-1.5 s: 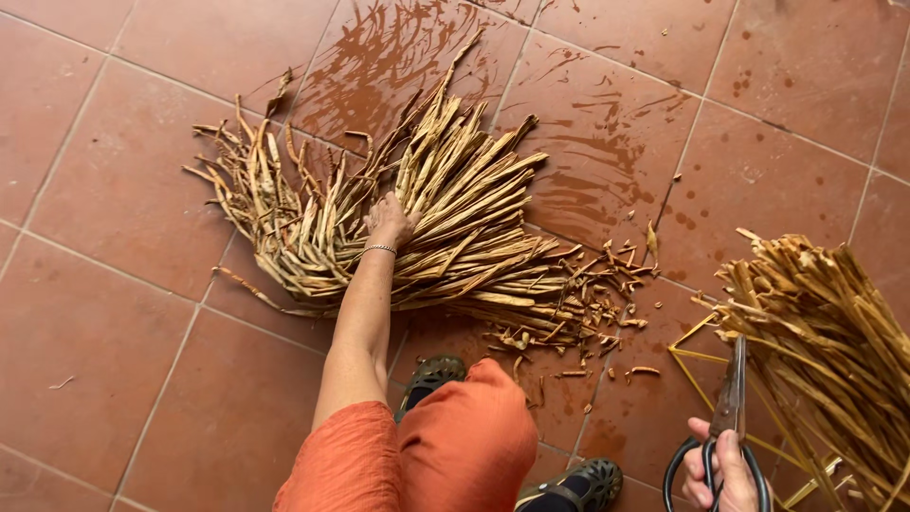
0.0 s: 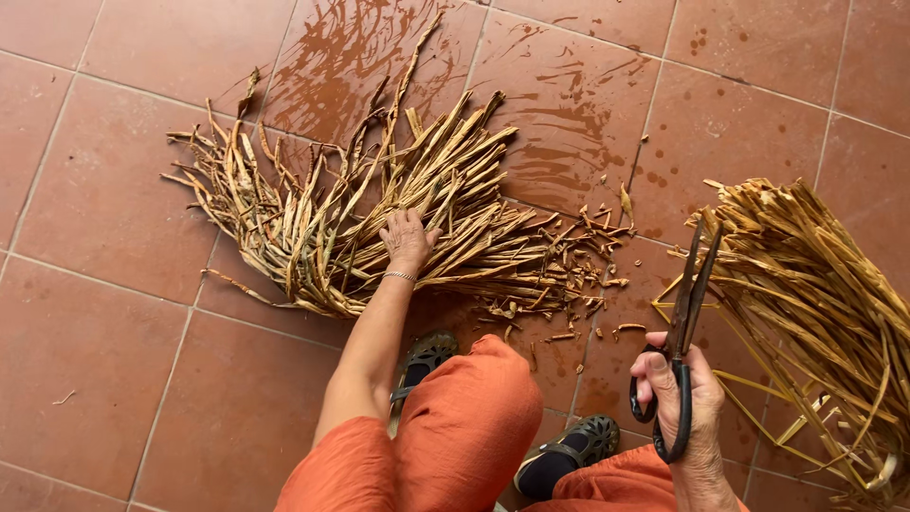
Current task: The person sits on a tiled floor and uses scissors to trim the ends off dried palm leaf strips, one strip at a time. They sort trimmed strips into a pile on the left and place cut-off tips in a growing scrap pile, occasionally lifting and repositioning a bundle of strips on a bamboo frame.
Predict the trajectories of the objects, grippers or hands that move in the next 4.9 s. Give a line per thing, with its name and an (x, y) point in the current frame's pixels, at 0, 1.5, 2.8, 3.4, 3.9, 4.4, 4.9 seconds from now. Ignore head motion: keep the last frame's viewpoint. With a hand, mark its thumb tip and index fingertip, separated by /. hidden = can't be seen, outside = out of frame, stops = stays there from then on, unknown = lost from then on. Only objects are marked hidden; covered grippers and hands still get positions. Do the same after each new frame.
large black-handled scissors: (677, 348) (672, 409) (644, 391) (684, 399) (725, 399) (626, 372) (620, 377)
small bunch of dried leaf strips: hidden (546, 376) (533, 364) (529, 359) (558, 375) (532, 350) (529, 352)
left hand: (437, 232)/(416, 218) (610, 384)/(611, 379) (605, 356)/(597, 365) (589, 358)/(600, 340) (612, 385)/(612, 356) (587, 333)/(590, 331) (587, 338)/(591, 336)
right hand: (655, 355)/(651, 339) (658, 431)/(649, 393) (651, 424)/(619, 372) (638, 408)/(654, 384) (653, 395)/(687, 381) (628, 401)/(598, 359) (625, 411)/(596, 358)

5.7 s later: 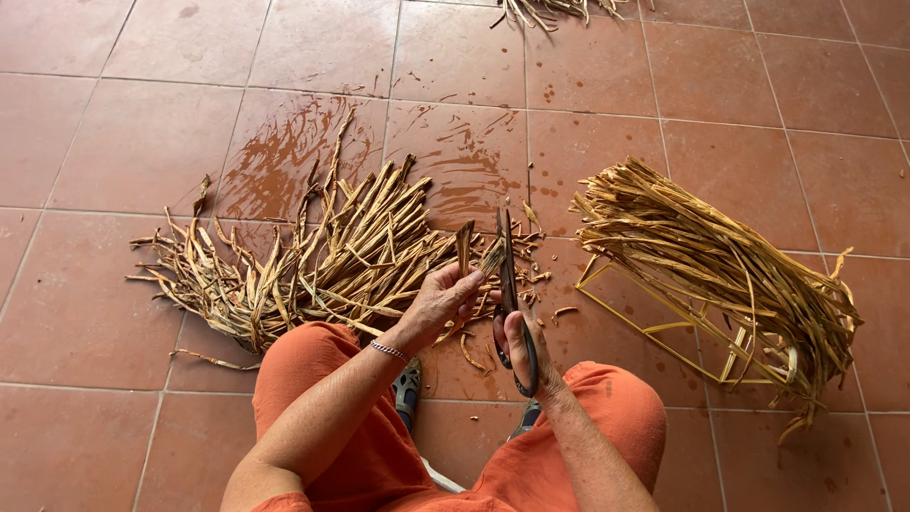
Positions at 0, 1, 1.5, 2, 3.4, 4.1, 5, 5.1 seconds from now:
large black-handled scissors: (510, 299) (542, 290) (532, 283) (651, 283) (579, 327) (519, 323) (527, 325) (534, 323)
small bunch of dried leaf strips: (438, 297) (450, 304) (449, 319) (485, 288) (462, 360) (487, 364) (484, 381) (474, 389)
left hand: (477, 273)/(482, 280) (494, 293)/(498, 292) (496, 309)/(499, 329) (456, 295)/(462, 297) (460, 253)/(464, 248) (470, 273)/(471, 276) (468, 266)/(467, 261) (466, 263)/(467, 263)
right hand: (514, 312)/(494, 295) (519, 299)/(521, 288) (503, 303)/(515, 279) (597, 280)/(622, 268) (554, 343)/(559, 329) (529, 342)/(503, 329) (530, 342)/(509, 338) (538, 338)/(514, 335)

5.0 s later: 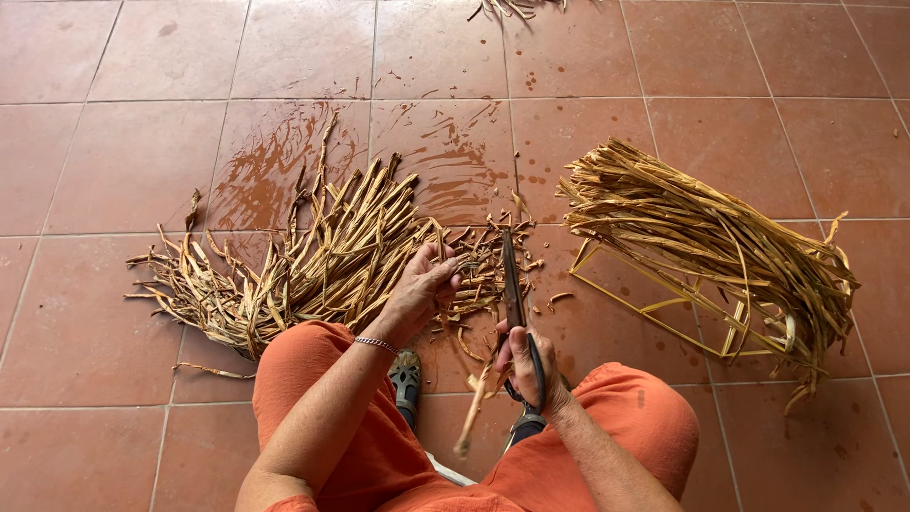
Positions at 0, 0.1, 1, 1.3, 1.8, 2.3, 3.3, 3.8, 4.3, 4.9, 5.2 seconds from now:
large black-handled scissors: (516, 313) (523, 310) (534, 294) (553, 292) (558, 287) (765, 300) outside (883, 367) (710, 261) (578, 259) (572, 258)
small bunch of dried leaf strips: (476, 373) (466, 381) (442, 312) (451, 304) (503, 306) (610, 301) (745, 238) hidden hidden hidden hidden
left hand: (452, 258)/(451, 253) (449, 255)/(451, 255) (444, 278)/(451, 291) (448, 273)/(468, 280) (504, 326)/(511, 273) (478, 334)/(467, 328) (614, 199)/(619, 197) (591, 238)/(607, 225) (387, 270)/(383, 262) (409, 294)/(384, 278) (401, 283)/(389, 277)
right hand: (518, 330)/(500, 328) (527, 325)/(505, 324) (561, 299)/(510, 298) (553, 300)/(527, 303) (518, 307)/(530, 284) (699, 290)/(728, 278) outside (871, 357)/(850, 357) (711, 283)/(680, 273) (565, 264)/(556, 266) (558, 264)/(551, 267)

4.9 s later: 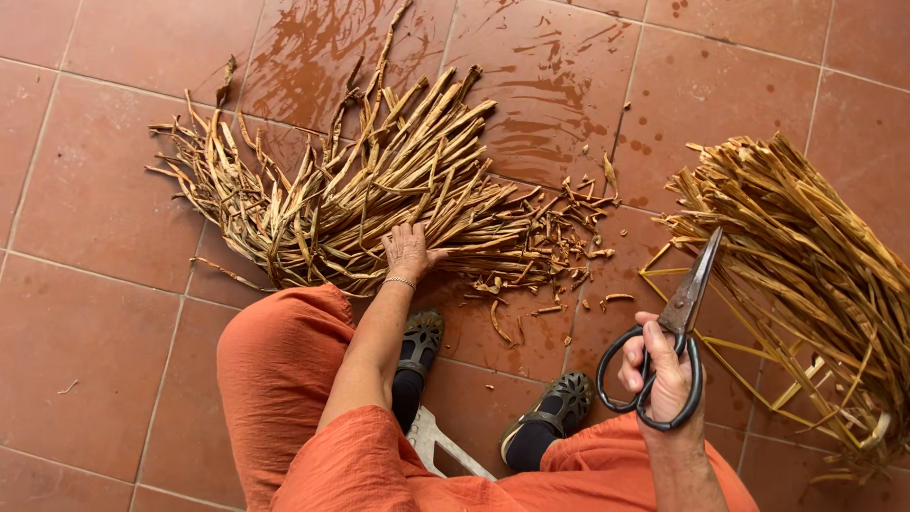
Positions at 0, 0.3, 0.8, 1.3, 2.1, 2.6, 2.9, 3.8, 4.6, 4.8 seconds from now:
large black-handled scissors: (675, 324) (668, 322) (668, 332) (658, 312) (686, 302) (735, 328) (754, 330) (591, 307) (592, 317) (593, 318)
small bunch of dried leaf strips: hidden hidden (425, 256) (449, 250) (586, 315) (605, 324) (610, 326) (529, 301) (519, 307) (519, 306)
left hand: (443, 255)/(420, 229) (437, 240)/(426, 229) (448, 259)/(443, 241) (493, 236)/(491, 232) (581, 327)/(607, 287) (555, 341)/(588, 307) (560, 344)/(586, 312) (564, 262)/(573, 258) (566, 271)/(558, 277) (563, 270)/(557, 280)
right hand: (656, 327)/(639, 318) (647, 326)/(633, 319) (645, 337)/(631, 327) (616, 324)/(627, 308) (626, 306)/(642, 290) (679, 313)/(687, 301) (668, 315)/(679, 308) (560, 331)/(575, 303) (584, 334)/(574, 315) (582, 337)/(571, 325)

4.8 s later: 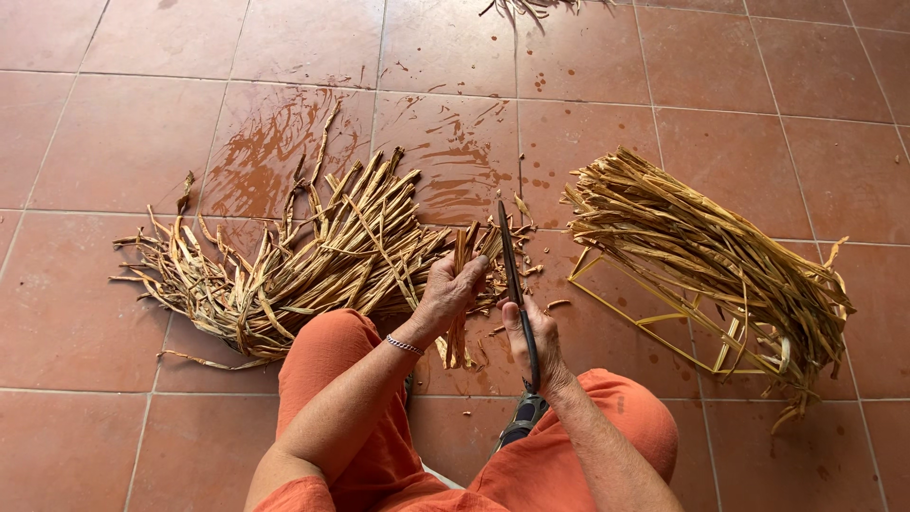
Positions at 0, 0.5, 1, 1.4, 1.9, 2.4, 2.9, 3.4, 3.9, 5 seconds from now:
large black-handled scissors: (515, 292) (540, 280) (592, 278) (624, 289) (591, 364) (561, 398) (551, 421) (537, 381) (528, 318) (529, 319)
small bunch of dried leaf strips: (458, 299) (482, 292) (498, 306) (512, 317) (493, 337) (477, 333) (458, 326) (434, 318) (437, 302) (427, 311)
left hand: (483, 260)/(482, 272) (519, 314)/(501, 252) (501, 317)/(500, 277) (451, 283)/(478, 293) (421, 255)/(433, 255) (413, 230)/(423, 230) (398, 194)/(411, 194) (420, 209)/(425, 216) (473, 266)/(474, 275) (463, 263)/(468, 285)
right hand: (508, 305)/(503, 306) (499, 306)/(525, 280) (550, 283)/(568, 273) (580, 311)/(589, 298) (577, 407)/(578, 382) (562, 441)/(558, 415) (550, 455)/(542, 424) (528, 407)/(541, 376) (541, 336)/(516, 318) (528, 334)/(512, 331)

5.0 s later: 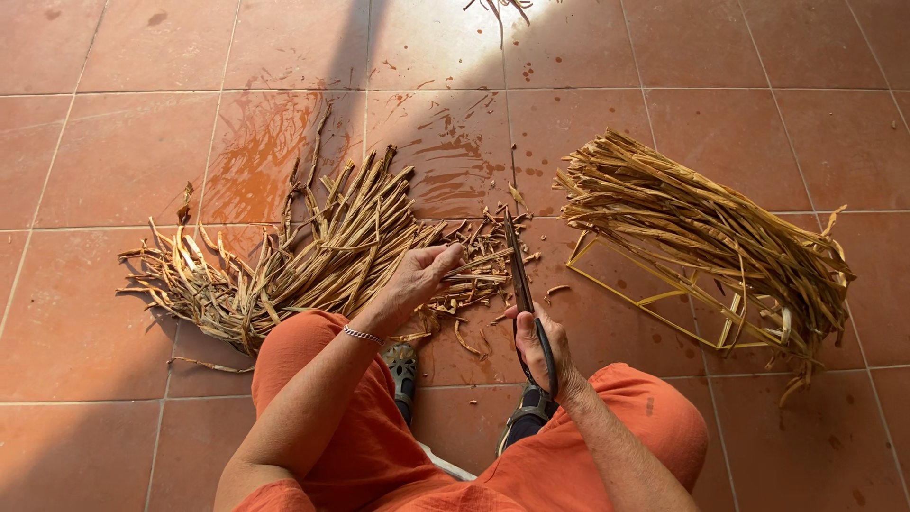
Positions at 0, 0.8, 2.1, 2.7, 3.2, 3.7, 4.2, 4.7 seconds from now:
large black-handled scissors: (525, 302) (515, 302) (498, 294) (540, 276) (551, 271) (545, 277) (580, 291) (617, 328)
small bunch of dried leaf strips: (424, 299) (418, 293) (425, 312) (397, 287) (389, 266) (384, 259) (447, 225) (615, 100)
left hand: (455, 250)/(463, 271) (453, 254)/(455, 266) (430, 319)/(453, 309) (384, 306)/(400, 305) (369, 284)/(387, 284) (388, 268)/(412, 244) (471, 189)/(478, 177) outside
right hand: (523, 315)/(510, 315) (528, 323)/(500, 297) (529, 280)/(476, 306) (561, 276)/(516, 276) (573, 273)/(526, 270) (543, 277)/(521, 289) (566, 286)/(552, 295) (599, 319)/(595, 337)

